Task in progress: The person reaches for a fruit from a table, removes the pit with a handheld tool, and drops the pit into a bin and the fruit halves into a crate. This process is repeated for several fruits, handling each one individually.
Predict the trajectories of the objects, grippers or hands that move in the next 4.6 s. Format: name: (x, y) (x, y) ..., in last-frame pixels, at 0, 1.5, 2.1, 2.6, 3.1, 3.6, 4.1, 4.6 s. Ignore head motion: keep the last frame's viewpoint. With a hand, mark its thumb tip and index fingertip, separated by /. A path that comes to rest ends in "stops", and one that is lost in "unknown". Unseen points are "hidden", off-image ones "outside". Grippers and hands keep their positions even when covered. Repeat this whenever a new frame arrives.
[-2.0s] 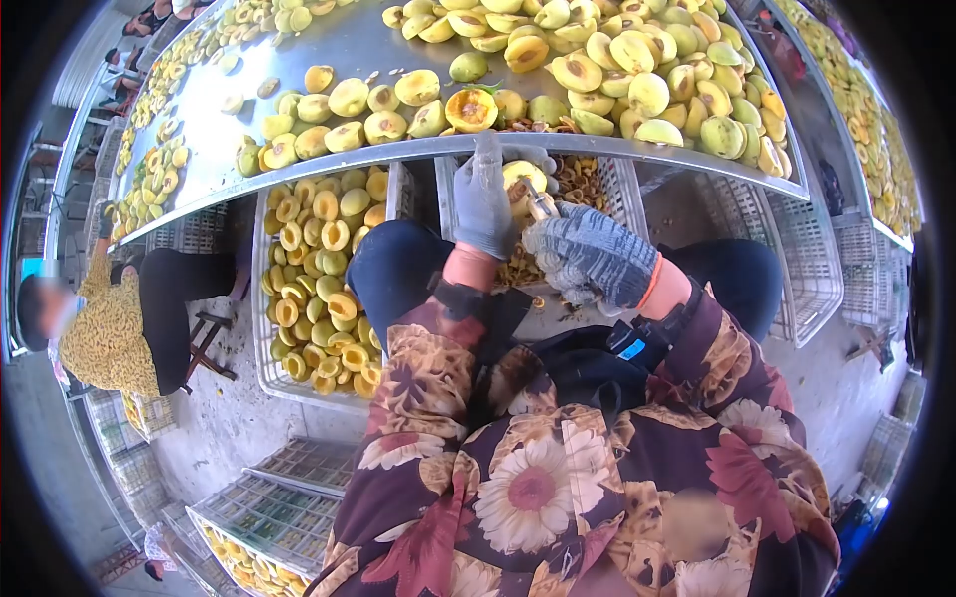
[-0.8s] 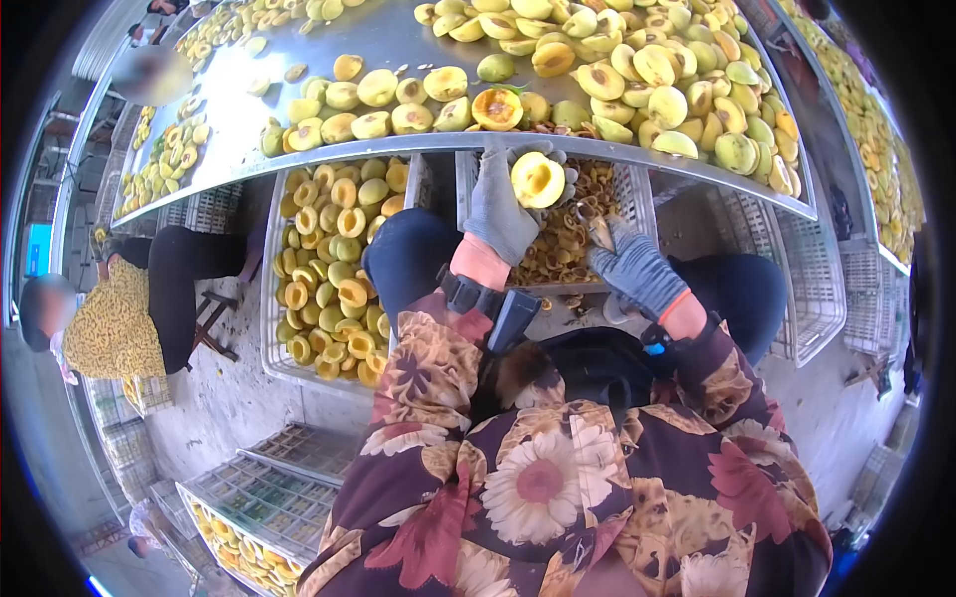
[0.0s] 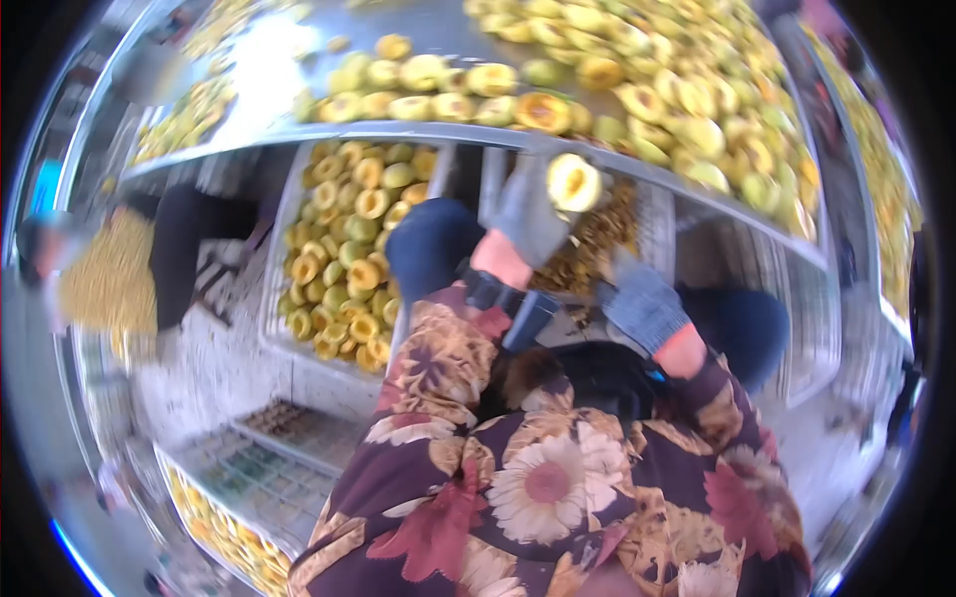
metal pitting tool with wooden handle: (606, 266) (615, 286) (651, 289) (641, 209) (610, 217) (621, 225) (634, 257) (652, 263)
green-skinned peach half: (542, 72) (542, 72) (575, 113) (615, 173) (603, 188) (619, 201) (617, 191) (461, 165)
left hand: (577, 169)/(584, 158) (475, 51)/(462, 42) (580, 51)/(564, 41) (604, 133)/(628, 143) (592, 153)/(613, 163) (611, 155)/(634, 188) (613, 165)/(630, 170) (446, 170)/(446, 139)
right hand: (606, 289)/(612, 271) (609, 304)/(622, 285) (646, 298)/(657, 283) (634, 230)/(648, 207) (602, 238)/(616, 215) (621, 270)/(607, 264) (634, 285)/(629, 271) (642, 276)/(650, 259)

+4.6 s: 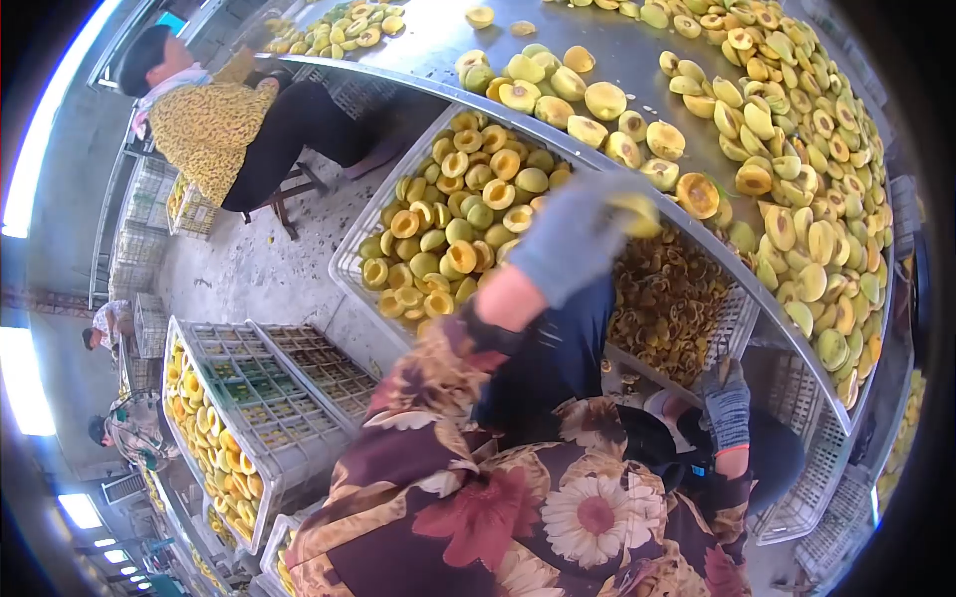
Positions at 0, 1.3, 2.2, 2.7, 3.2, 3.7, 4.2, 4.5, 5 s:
metal pitting tool with wooden handle: (723, 367) (706, 374) (743, 347) (786, 298) (754, 326) (770, 342) (751, 332) (738, 323) (726, 330)
yellow peach half: hidden hidden (733, 143) (753, 284) (751, 315) (752, 314) (754, 313) (751, 312) (739, 309)
left hand: (627, 216)/(639, 188) (614, 91)/(613, 81) (742, 125)/(736, 132) (750, 309)/(770, 267) (752, 297)/(760, 297) (749, 301)/(759, 299) (767, 323)/(776, 297) (763, 301)/(765, 289) (753, 297)/(748, 284)
right hand: (711, 375)/(722, 363) (697, 380)/(713, 369) (734, 358)/(750, 344) (764, 313)/(780, 302) (749, 331)/(765, 314) (753, 344)/(770, 331) (741, 347)/(756, 329) (725, 344)/(745, 321) (710, 350)/(717, 329)

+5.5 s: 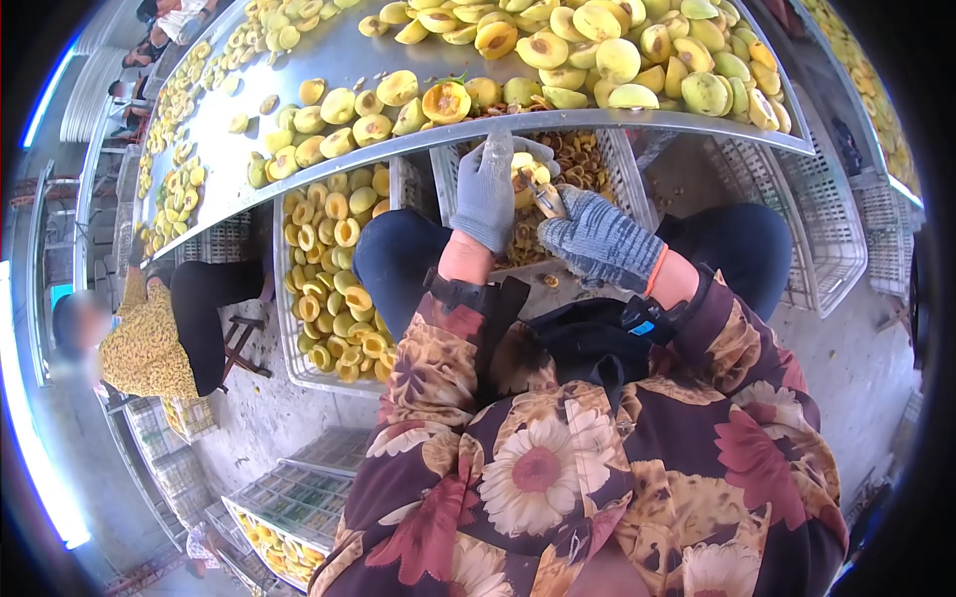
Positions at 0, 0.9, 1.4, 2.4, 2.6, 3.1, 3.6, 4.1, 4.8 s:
metal pitting tool with wooden handle: (547, 199) (536, 201) (580, 210) (594, 263) (583, 263) (577, 259) (600, 216) (596, 218) (616, 154)
yellow peach half: (527, 176) (528, 172) (495, 164) hidden hidden hidden hidden hidden hidden
yellow peach half: (372, 25) (372, 25) (372, 25) (372, 25) (372, 25) (372, 25) (372, 25) (397, 37) (478, 84)
left hand: (501, 131)/(537, 151) (489, 127)/(545, 152) (456, 139)/(495, 132) (300, 188)/(300, 186) (312, 188)/(308, 186) (307, 197)/(303, 197) (269, 89)/(257, 84) (405, 13)/(396, 10) (430, 64)/(487, 56)
right hand: (550, 247)/(549, 238) (557, 237)/(534, 242) (592, 247)/(579, 237) (587, 278)/(597, 252) (580, 282)/(592, 259) (577, 275)/(588, 256) (596, 231)/(609, 217) (595, 228)/(609, 220) (595, 189)/(612, 150)

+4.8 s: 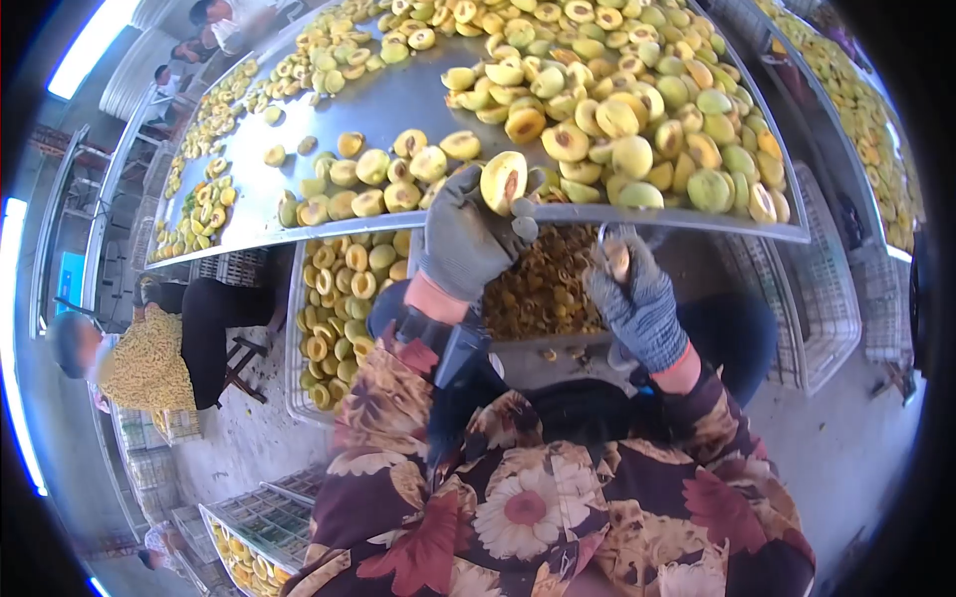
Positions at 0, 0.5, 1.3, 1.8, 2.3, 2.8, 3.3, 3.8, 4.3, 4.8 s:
metal pitting tool with wooden handle: (614, 255) (584, 277) (558, 276) (554, 288) (544, 297) (611, 279) (594, 298) (579, 316) (572, 318) (597, 321)
yellow peach half: (503, 182) (542, 248) (534, 260) (538, 267) (544, 264) (469, 265) (398, 267) hidden hidden hidden
left hand: (465, 159)/(514, 157) (514, 222)/(555, 227) (547, 251)/(540, 228) (503, 224)/(544, 234) (511, 219)/(553, 236) (565, 278)/(556, 237) (398, 279)/(399, 251) (333, 251)/(319, 247) (282, 255)/(274, 249) (433, 90)/(429, 85)
right hand: (592, 285)/(610, 252) (577, 295)/(594, 272) (550, 300)/(564, 273) (551, 342)/(545, 328) (563, 320)/(540, 327) (604, 310)/(606, 299) (600, 297)/(610, 286) (568, 334)/(585, 320) (563, 329)/(582, 312) (590, 335)/(606, 317)

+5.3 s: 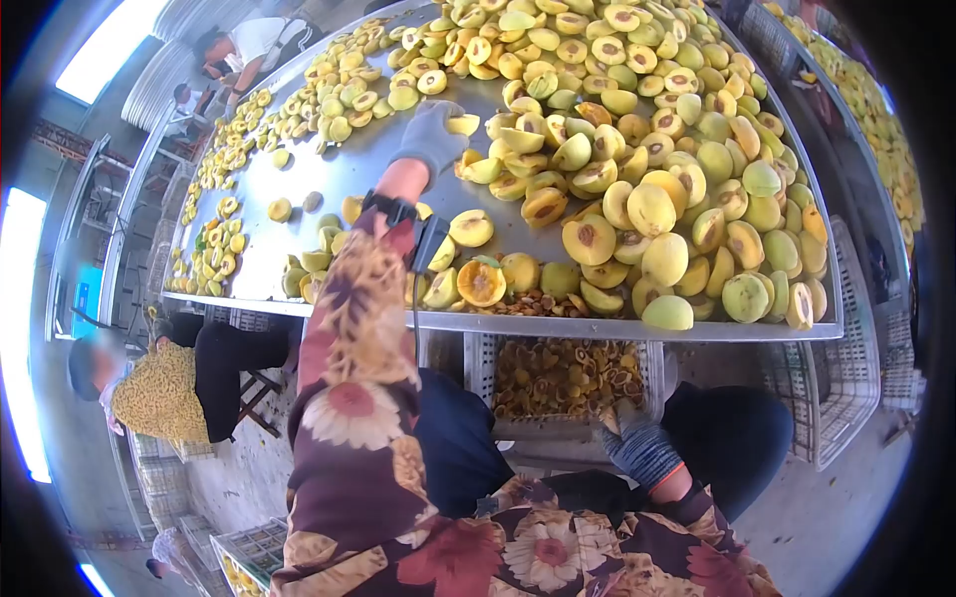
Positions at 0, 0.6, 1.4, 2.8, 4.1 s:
metal pitting tool with wooden handle: (609, 419) (647, 396) (612, 414) (574, 422) (569, 445)
yellow peach half: (463, 125) (581, 432) (543, 424) (554, 425) (559, 439)
left hand: (466, 147)/(466, 123) (560, 467)/(584, 373) (544, 430)/(566, 384) (523, 385)/(583, 393) (528, 389)/(594, 408)
right hand: (600, 431)/(617, 408) (626, 416)/(617, 407) (596, 428)/(625, 394) (558, 453)/(577, 413) (564, 483)/(560, 476)

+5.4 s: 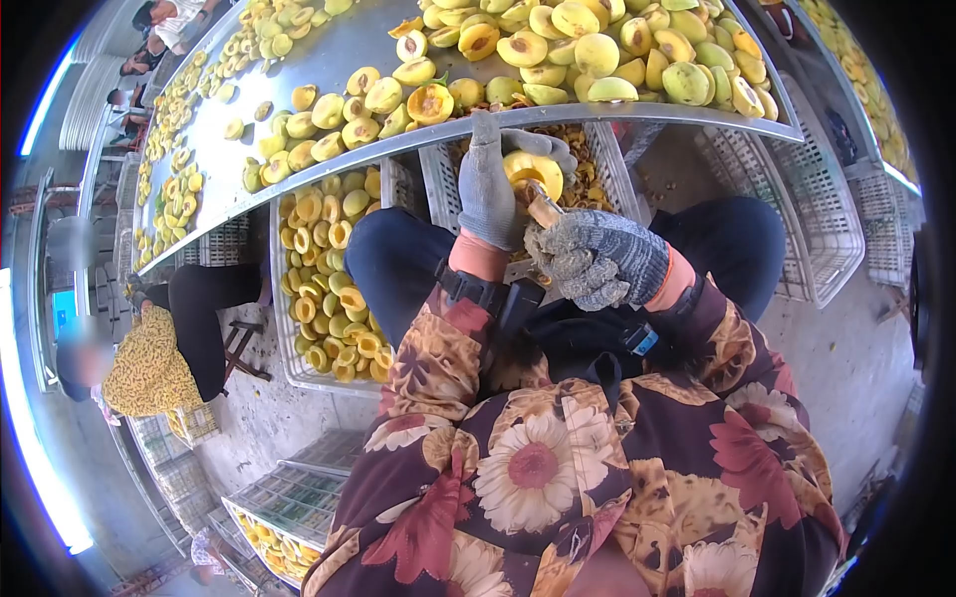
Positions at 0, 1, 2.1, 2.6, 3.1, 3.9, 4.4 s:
metal pitting tool with wooden handle: (542, 207) (595, 206) (587, 238) (589, 225) (604, 222) (549, 151) (535, 181)
yellow peach half: (533, 175) (285, 251) hidden hidden hidden hidden hidden
pale yellow peach half: (411, 46) (411, 46) (411, 46) (411, 46) (418, 44) (496, 153) (506, 168)
left hand: (475, 117)/(540, 148) (278, 255)/(275, 228) (314, 195)/(306, 196) (315, 93)/(313, 88) (418, 44)/(401, 50) (444, 131)/(502, 127) (510, 154)/(516, 140)
right hand: (569, 230)/(540, 245) (581, 227)/(584, 206) (574, 254)/(594, 234) (591, 238)/(598, 220) (599, 231)/(611, 218) (537, 172)/(547, 157) (531, 203)/(545, 175)

